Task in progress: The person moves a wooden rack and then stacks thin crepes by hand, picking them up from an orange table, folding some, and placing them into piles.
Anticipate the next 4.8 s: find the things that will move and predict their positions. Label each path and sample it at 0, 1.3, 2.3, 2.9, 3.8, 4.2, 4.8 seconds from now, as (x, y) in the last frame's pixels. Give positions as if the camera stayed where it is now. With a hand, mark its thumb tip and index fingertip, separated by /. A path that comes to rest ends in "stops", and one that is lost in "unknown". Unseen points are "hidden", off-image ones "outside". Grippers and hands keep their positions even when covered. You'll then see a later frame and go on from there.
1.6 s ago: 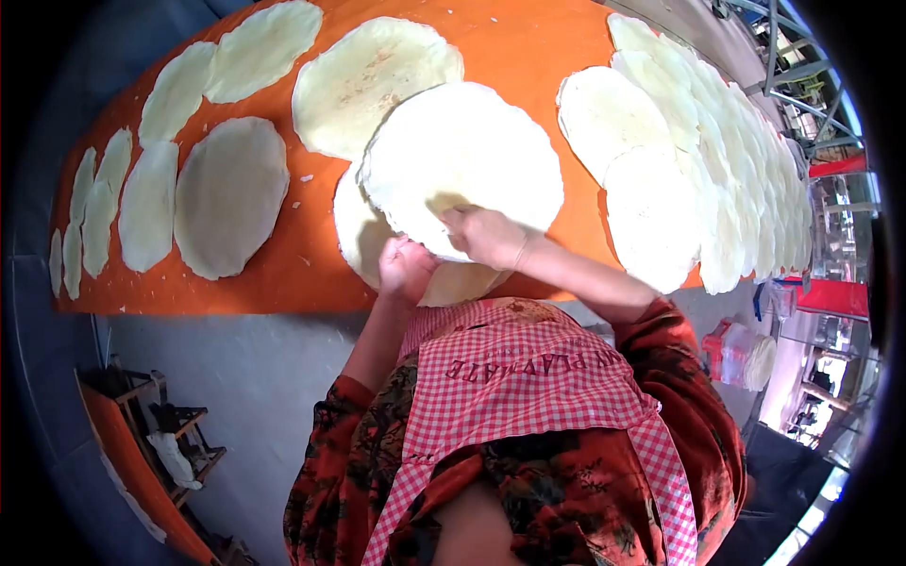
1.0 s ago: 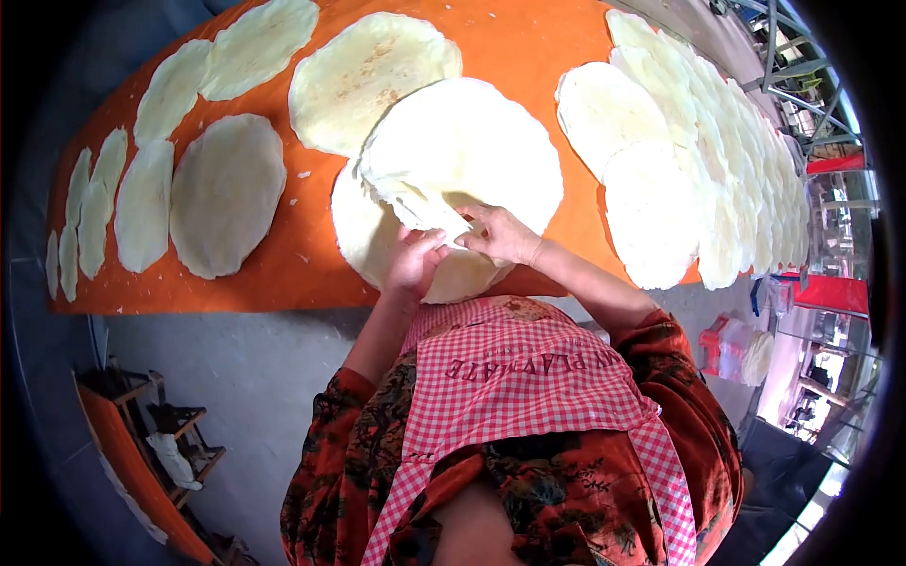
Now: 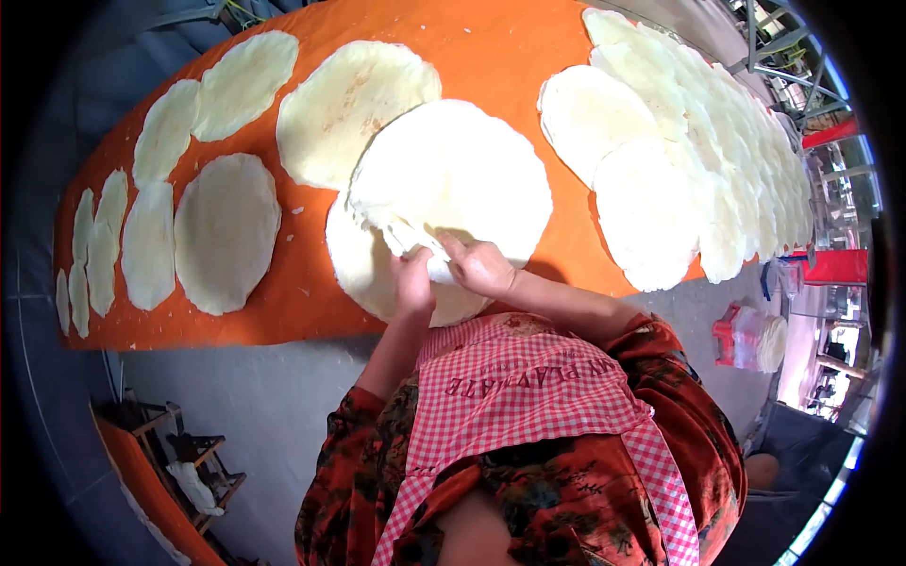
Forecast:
thin pale crepe: (453, 184) outside (526, 21) stops
thin pale crepe: hidden (409, 228) (381, 89) (380, 48) (380, 8) stops
thin crepe with small orange spots: (362, 266) (362, 266) (362, 266) (362, 266) (237, 193) (241, 251) (244, 244)
left hand: (429, 248)/(413, 232) (375, 291)/(358, 270) (297, 274)/(294, 272) (304, 260)/(298, 258) (222, 275)/(234, 267) (197, 281)/(215, 268) (181, 283)/(208, 266)
right hand: (454, 259)/(441, 231) (600, 3)/(609, 11) (355, 17)/(363, 11) (488, 124)/(505, 133) (206, 188)/(206, 154) (210, 330)/(211, 291) (213, 287)/(224, 274)

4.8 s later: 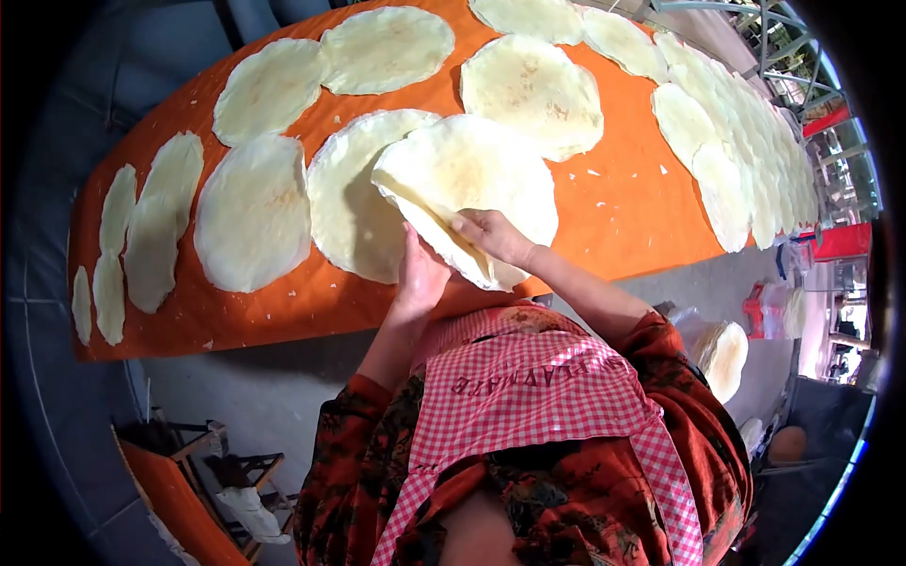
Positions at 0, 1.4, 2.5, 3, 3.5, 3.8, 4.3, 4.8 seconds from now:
thin crepe with small orange spots: (470, 191) (627, 184) (629, 201) stops
thin pale crepe: hidden (435, 223) (597, 66) (597, 77) stops
thin crepe with brown speckles: (532, 96) (532, 96) (532, 96) (532, 96) (518, 42) outside (345, 225) (339, 212)
left hand: (401, 223)/(437, 206) (375, 264)/(373, 253) (470, 250)/(467, 249) (476, 259)/(475, 256) (478, 260)/(477, 257) (326, 212)/(331, 202) (289, 284)/(311, 266) (294, 258)/(318, 234)
right hand: (458, 228)/(455, 219) (691, 207)/(689, 209) (653, 113)/(653, 115) (515, 133)/(514, 110) (522, 52)/(524, 55) outside (311, 133)/(305, 116) (326, 296)/(326, 253)

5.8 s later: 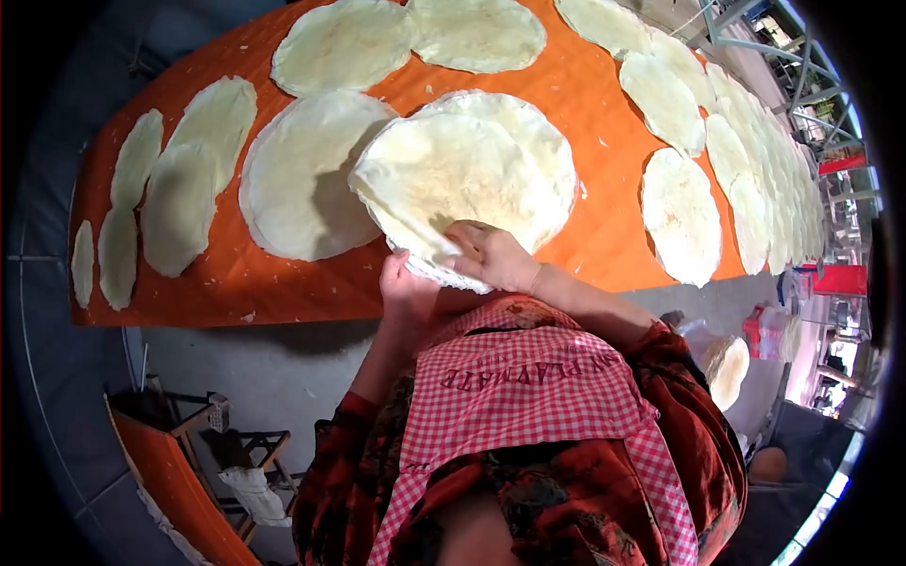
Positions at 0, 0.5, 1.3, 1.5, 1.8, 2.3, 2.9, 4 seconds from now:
thin crepe with brown speckles: (446, 191) (449, 189) (573, 182) (602, 146) (644, 126) stops
thin pale crepe: hidden hidden (382, 226) (384, 224) (387, 220) (408, 201) (411, 198) (603, 219)
left hand: (401, 248)/(422, 219) (434, 246)/(433, 223) (322, 268)/(332, 262) (337, 281)/(347, 274) (335, 262)/(342, 251) (358, 250)/(358, 240) (354, 236)/(364, 232) (279, 272)/(277, 258)
right hand: (451, 258)/(451, 226) (462, 256)/(454, 225) (649, 187)/(646, 185) (680, 144)/(679, 146) (693, 133)/(709, 120) (383, 260)/(376, 236) (381, 254)/(380, 239) (673, 234)/(680, 220)

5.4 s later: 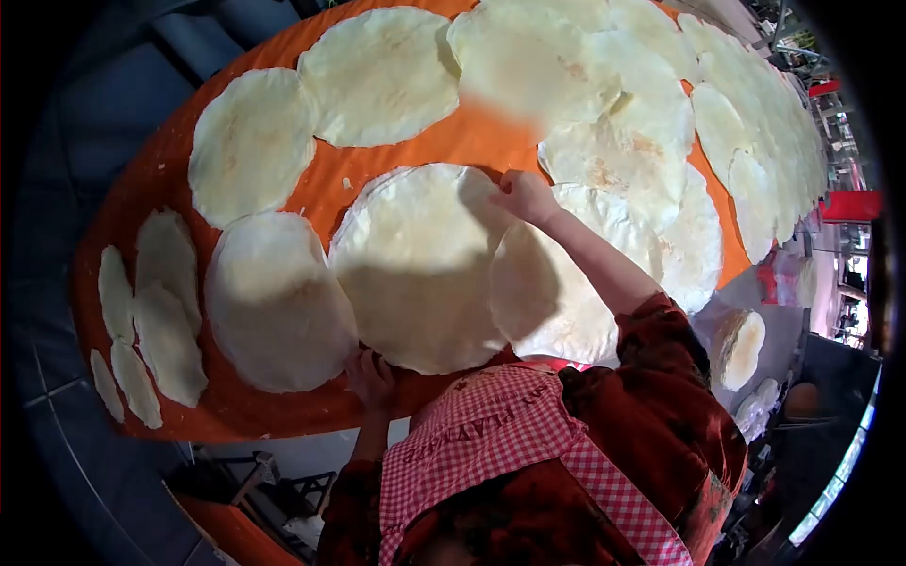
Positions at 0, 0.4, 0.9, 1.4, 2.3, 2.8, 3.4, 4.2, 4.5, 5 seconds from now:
thin crepe with golden underside: (425, 266) (429, 265) (181, 265) (272, 313) (299, 293) (481, 188) (511, 195) stops
thin pale crepe: hidden hidden hidden hidden hidden (312, 310) (297, 287) (428, 14) stops
thin yellowish crepe: (379, 76) (379, 76) (379, 76) (379, 76) (379, 76) (379, 76) (379, 76) (379, 76) (376, 86) (217, 79)
left hand: (380, 357)/(371, 351) (381, 362)/(370, 355) (219, 384)/(233, 355) (218, 382)/(240, 354) (262, 367)/(265, 355) (251, 370)/(247, 353) (213, 364)/(229, 344) (297, 316)/(288, 308) (297, 318)/(288, 309) (271, 327)/(271, 319)
right hand: (496, 199)/(508, 190) (467, 199)/(468, 181) (215, 378)/(197, 363) (262, 406)/(261, 384) (263, 384)/(259, 373) (554, 172)/(560, 162) (244, 302)/(242, 289) (360, 143)/(364, 119) (369, 134)/(361, 115) (115, 102)/(114, 93)

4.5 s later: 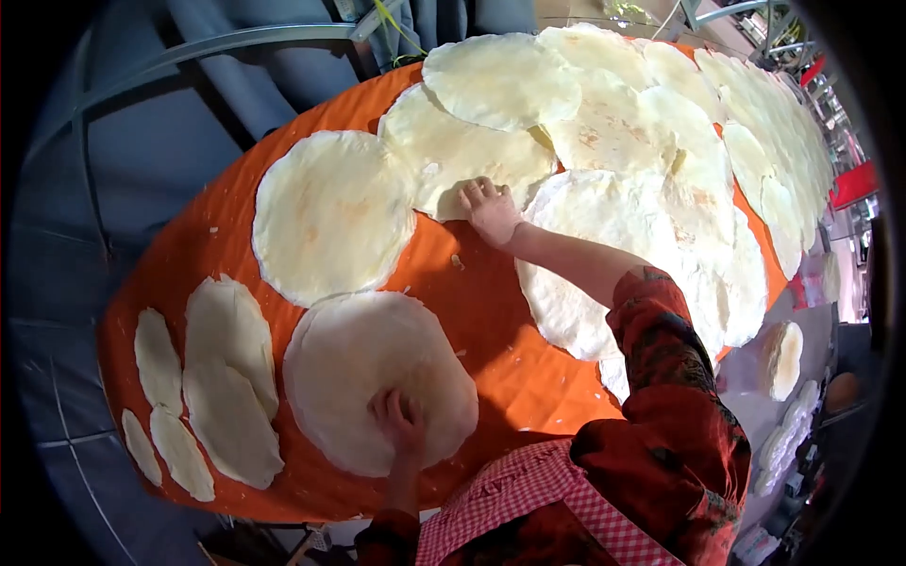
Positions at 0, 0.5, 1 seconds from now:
thin yellowish crepe: (464, 156) (327, 161) (315, 494)
left hand: (412, 402)/(400, 393) (384, 413)/(383, 405) (266, 482)/(280, 459)
right hand: (477, 209)/(467, 189) (304, 121)/(281, 106) (265, 551)/(251, 543)

